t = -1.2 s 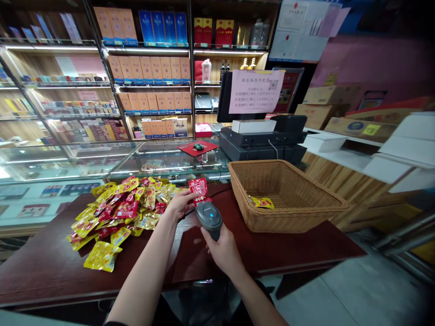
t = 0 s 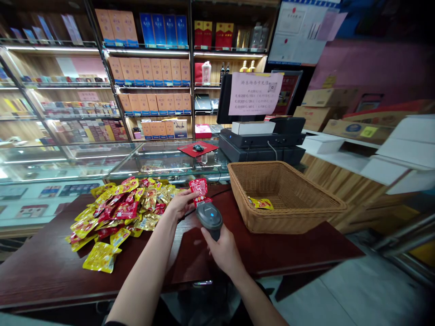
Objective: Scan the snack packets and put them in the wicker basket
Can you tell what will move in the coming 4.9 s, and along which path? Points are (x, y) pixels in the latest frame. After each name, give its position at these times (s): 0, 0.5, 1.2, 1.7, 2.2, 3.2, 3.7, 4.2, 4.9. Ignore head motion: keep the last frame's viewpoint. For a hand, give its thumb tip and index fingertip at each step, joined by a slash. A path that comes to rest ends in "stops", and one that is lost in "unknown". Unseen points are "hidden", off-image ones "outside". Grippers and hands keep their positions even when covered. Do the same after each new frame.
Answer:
gray barcode scanner: (210, 222) (209, 221) (246, 192) (307, 181) (305, 179) (193, 227) (209, 215) (221, 209) (214, 196)
red snack packet: (199, 190) (198, 191) (215, 194) (273, 180) (263, 204) stops
yellow snack packet: (101, 257) (101, 257) (101, 257) (101, 257) (101, 257) (102, 250) (174, 219) (202, 211) (198, 199)
left hand: (201, 193)/(199, 192) (200, 193)/(198, 192) (216, 193)/(216, 189) (285, 178)/(273, 178) (276, 175)/(264, 172) (121, 249)/(109, 240) (167, 220)/(162, 221) (199, 213)/(196, 214) (199, 206)/(201, 206)
right hand: (204, 228)/(206, 225) (204, 228)/(206, 226) (230, 199)/(232, 190) (285, 178)/(293, 173) (283, 178)/(292, 173) (181, 235)/(185, 227) (195, 224)/(199, 215) (208, 213)/(213, 210) (203, 203)/(209, 199)

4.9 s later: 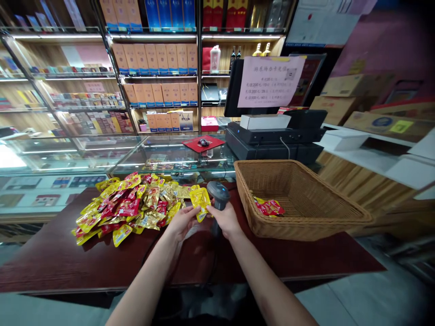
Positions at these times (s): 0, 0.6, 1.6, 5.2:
yellow snack packet: (200, 202) (196, 183) (195, 184) (198, 193)
left hand: (202, 207)/(203, 207) (200, 187)/(200, 185) (196, 185)/(200, 185) (200, 197)/(199, 196)
right hand: (205, 205)/(212, 201) (202, 189)/(209, 189) (201, 190)/(207, 190) unknown

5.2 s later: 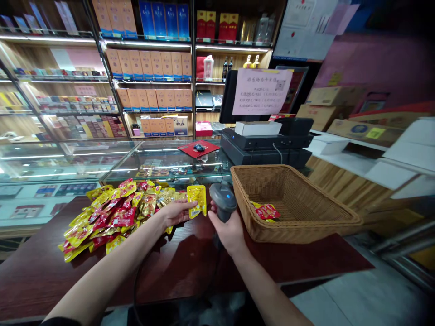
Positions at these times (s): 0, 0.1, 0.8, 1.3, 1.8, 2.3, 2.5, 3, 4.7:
gray barcode scanner: hidden (233, 197) (335, 197) (314, 196) (263, 201) (227, 207) (199, 227) (179, 250) (183, 229)
wicker basket: (289, 201) (289, 201) (289, 201) (287, 201) (271, 209) (243, 205) stops
yellow snack packet: (196, 200) (206, 200) (292, 192) (270, 219) (234, 218) (206, 222) (213, 221) (230, 220) (230, 220)
gold snack packet: hidden hidden hidden hidden hidden hidden hidden (146, 231) (171, 198)
left hand: (199, 204)/(198, 202) (208, 205)/(209, 203) (291, 190)/(274, 189) (275, 204)/(268, 205) (233, 220)/(225, 231) (197, 215)/(201, 217) (156, 219)/(157, 217) (149, 229)/(134, 228) (169, 199)/(161, 201)

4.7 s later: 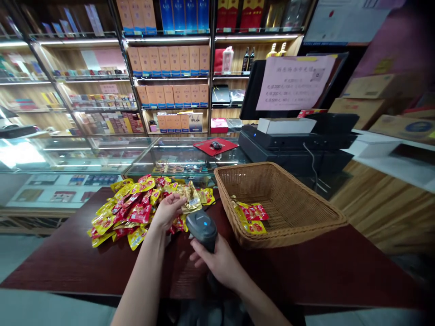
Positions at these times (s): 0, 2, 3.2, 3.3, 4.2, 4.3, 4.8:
gray barcode scanner: (203, 232) (203, 221) (307, 168) (309, 172) (292, 179) (283, 180) (193, 215)
gold snack packet: (190, 197) (182, 200) (281, 166) (285, 167) (248, 221) (248, 221) hidden
left hand: (188, 199)/(179, 199) (185, 205)/(178, 205) (275, 165)/(271, 162) (283, 166)/(275, 165) (269, 171)/(261, 173) (258, 171)/(251, 172) (178, 217)/(174, 213)
right hand: (194, 240)/(195, 233) (192, 231)/(198, 222) (282, 167)/(288, 166) (286, 168)/(292, 167) (274, 175)/(281, 175) (265, 176)/(271, 175) (176, 220)/(182, 216)

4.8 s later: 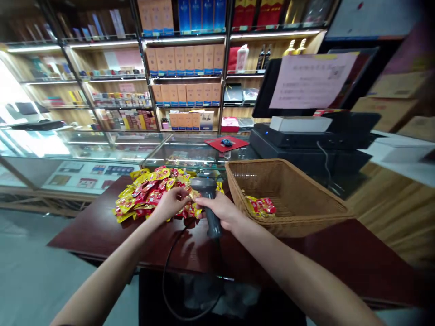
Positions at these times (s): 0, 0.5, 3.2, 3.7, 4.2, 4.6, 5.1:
gray barcode scanner: (207, 197) (206, 218) hidden hidden hidden (218, 188) (275, 174)
red snack packet: (187, 211) (188, 210) (197, 182) (198, 181) (198, 182) (200, 193) (246, 176)
left hand: (192, 200)/(189, 198) (186, 210)/(192, 208) (194, 184)/(195, 185) (197, 183)/(199, 180) (195, 184)/(195, 184) (194, 195)/(197, 191) (240, 177)/(244, 174)
right hand: (193, 200)/(197, 198) (193, 219)/(200, 217) unknown

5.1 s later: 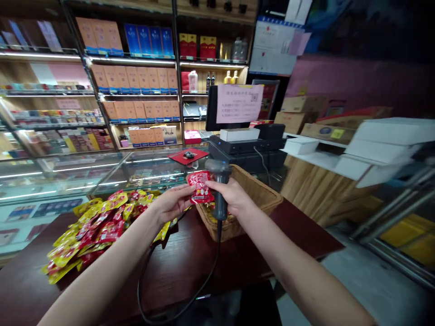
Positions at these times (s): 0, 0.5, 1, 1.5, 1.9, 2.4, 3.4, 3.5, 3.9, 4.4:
gray barcode scanner: (220, 181) (251, 174) (235, 177) (189, 206) (183, 222) (188, 228) (182, 213) (185, 213) (183, 214) (181, 215)
red snack packet: (200, 187) (231, 181) (226, 212) stops
yellow snack packet: (162, 233) (162, 233) (162, 233) (162, 233) (165, 227) (165, 226) (164, 221) (166, 218) (156, 212) (157, 214)
left hand: (194, 189)/(197, 185) (228, 179)/(224, 176) (207, 177)/(203, 175) (166, 218)/(162, 213) (166, 238)/(164, 230) (158, 245)/(163, 238) (159, 236)/(161, 231) (159, 232)/(159, 230) (161, 227)/(156, 229) (159, 224)/(158, 221)
right hand: (205, 182)/(208, 178) (236, 174)/(243, 173) (221, 178)/(225, 174) (174, 213)/(177, 203) (169, 236)/(173, 224) (175, 236)/(179, 228) (171, 222)/(173, 212) (172, 221)/(176, 212) (170, 220)/(175, 215) (167, 226)/(172, 216)

